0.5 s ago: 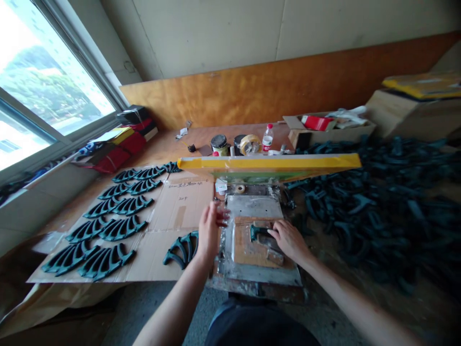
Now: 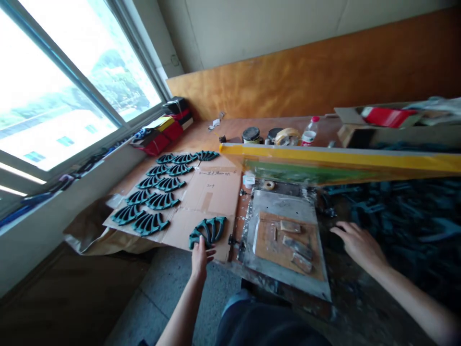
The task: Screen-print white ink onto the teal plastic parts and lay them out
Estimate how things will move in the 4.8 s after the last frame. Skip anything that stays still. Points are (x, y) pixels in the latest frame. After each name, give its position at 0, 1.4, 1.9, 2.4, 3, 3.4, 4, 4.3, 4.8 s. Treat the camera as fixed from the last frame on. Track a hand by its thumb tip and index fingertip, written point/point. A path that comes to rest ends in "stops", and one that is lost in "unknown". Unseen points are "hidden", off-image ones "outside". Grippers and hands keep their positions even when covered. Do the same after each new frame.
screen-printing frame with green mesh: (328, 170) (328, 170) (328, 170) (328, 170) (288, 226) (282, 231) (276, 236) (280, 238) (296, 165)
small ink squeegee: hidden (293, 160) (293, 160) (293, 160) (293, 160) (284, 207) (288, 250) (288, 196) hidden
nested bunch of teal plastic parts: (209, 231) (206, 198) (203, 163) (199, 162) (205, 167) stops
left hand: (204, 236)/(212, 243) (216, 208)/(210, 201) (210, 172)/(207, 167) (215, 168)/(212, 163) (238, 193)/(245, 197) unknown
right hand: (344, 237)/(329, 232) (302, 247)/(283, 233) unknown

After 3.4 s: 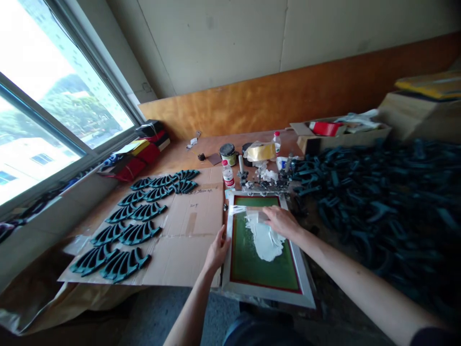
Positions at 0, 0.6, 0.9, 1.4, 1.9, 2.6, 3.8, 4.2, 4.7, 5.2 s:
screen-printing frame with green mesh: (265, 239) (263, 246) (266, 246) (266, 175) (266, 175) (275, 198) (264, 243) (273, 211) (257, 176) (257, 176)
small ink squeegee: (264, 215) (272, 256) (264, 204) hidden hidden (263, 178) (271, 232) (265, 183) hidden hidden
teal plastic handle part: hidden hidden hidden (271, 240) (208, 232) (208, 244) stops
teal plastic handle part: hidden hidden hidden hidden hidden (269, 243) hidden (267, 245) (253, 253) (197, 247)
right hand: (267, 221)/(264, 216) (276, 252)/(270, 253) (266, 205)/(261, 189) (278, 239)/(283, 242) (319, 232)/(305, 231) (282, 244)/(270, 238) (271, 238)/(266, 233) (293, 192)/(295, 190) (261, 253)/(262, 252) (355, 240)/(355, 234)

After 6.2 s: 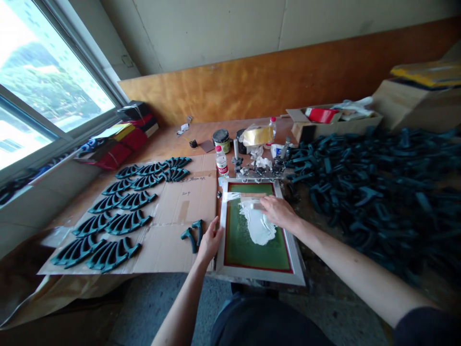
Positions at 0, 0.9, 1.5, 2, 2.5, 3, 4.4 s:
screen-printing frame with green mesh: hidden (263, 229) (273, 157) (273, 157) (273, 157) (277, 181) (263, 230)
small ink squeegee: (259, 205) (262, 191) stops
teal plastic handle part: hidden hidden (257, 220) (179, 243) (189, 242) stops
teal plastic handle part: hidden hidden hidden hidden (279, 219) (262, 228) hidden
right hand: (265, 211)/(261, 210) (270, 184)/(268, 168) (263, 228)/(265, 230) (349, 210)/(354, 207) (279, 219)/(273, 213) (271, 227)/(262, 222) (266, 185)/(265, 167)

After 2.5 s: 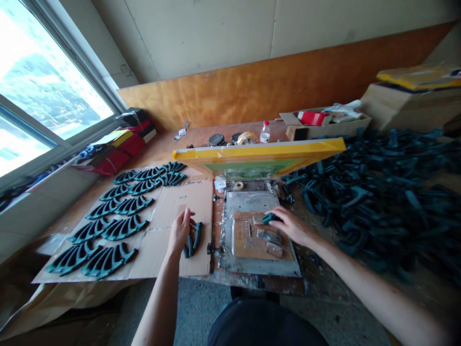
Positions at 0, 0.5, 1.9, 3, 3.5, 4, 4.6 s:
screen-printing frame with green mesh: (258, 161) (259, 182) (253, 230) (257, 160) (257, 160) (252, 233) (250, 231)
small ink squeegee: (253, 193) (253, 193) (253, 193) (253, 193) (253, 193) (253, 193) (262, 225)
teal plastic handle part: (271, 219) (256, 229) hidden (171, 255) (172, 252) stops
left hand: (189, 210)/(193, 217) (186, 180)/(203, 185) (207, 220)/(210, 217) (178, 249)/(180, 262) (192, 191)/(198, 189) (212, 231)/(212, 223) (217, 236)/(214, 227)
right hand: (272, 220)/(267, 214) (265, 228)/(257, 224) (258, 186)/(257, 169) (332, 200)/(324, 201) (272, 229)/(257, 224) (278, 199)/(277, 188) (268, 231)/(266, 237)

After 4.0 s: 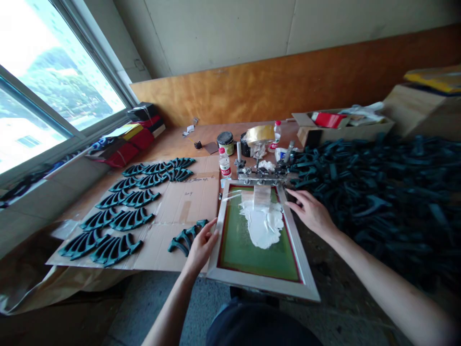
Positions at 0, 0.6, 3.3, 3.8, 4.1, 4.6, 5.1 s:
screen-printing frame with green mesh: (259, 235) (255, 233) (251, 168) (251, 168) (251, 168) (301, 169) (259, 235)
small ink squeegee: (262, 197) (271, 229) hidden hidden (262, 158) stops
nested bunch of teal plastic parts: hidden hidden (188, 231) (176, 188) stops
left hand: (217, 230)/(217, 222) (221, 236)/(219, 226) (202, 237)/(193, 232) (182, 195)/(178, 190) (179, 193)/(174, 187) (203, 177)/(210, 178) (220, 225)/(216, 218)
right hand: (287, 203)/(287, 191) (275, 235)/(273, 241) unknown

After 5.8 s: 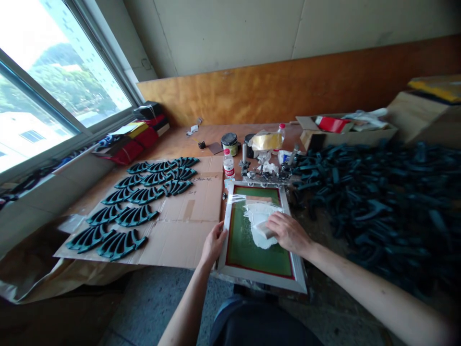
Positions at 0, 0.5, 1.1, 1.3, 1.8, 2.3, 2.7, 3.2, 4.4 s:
screen-printing frame with green mesh: (260, 234) (266, 232) (280, 161) (280, 161) (280, 161) (280, 161) (280, 161) (280, 161) (267, 232)
small ink squeegee: (266, 229) (256, 167) stops
teal plastic handle part: hidden hidden (254, 229) (223, 237) (200, 247) (199, 242) (198, 238) (197, 234) (197, 234)
loose clump of teal plastic parts: hidden hidden hidden hidden (421, 279) (405, 266) (358, 227) (344, 237) hidden
left hand: (225, 230)/(224, 223) (221, 215)/(222, 212) (253, 228)/(261, 239) (232, 232)/(237, 242) (218, 227)/(215, 229) (418, 298)/(425, 295) (368, 256)/(375, 246) (342, 259)/(348, 245) (222, 225)/(223, 220)
right hand: (277, 233)/(270, 236) (275, 188)/(275, 173) (265, 233)/(267, 234) (273, 248)/(272, 244) outside (444, 270)/(436, 274) (386, 237)/(388, 239) (368, 241)/(369, 245) (294, 201)/(293, 190)

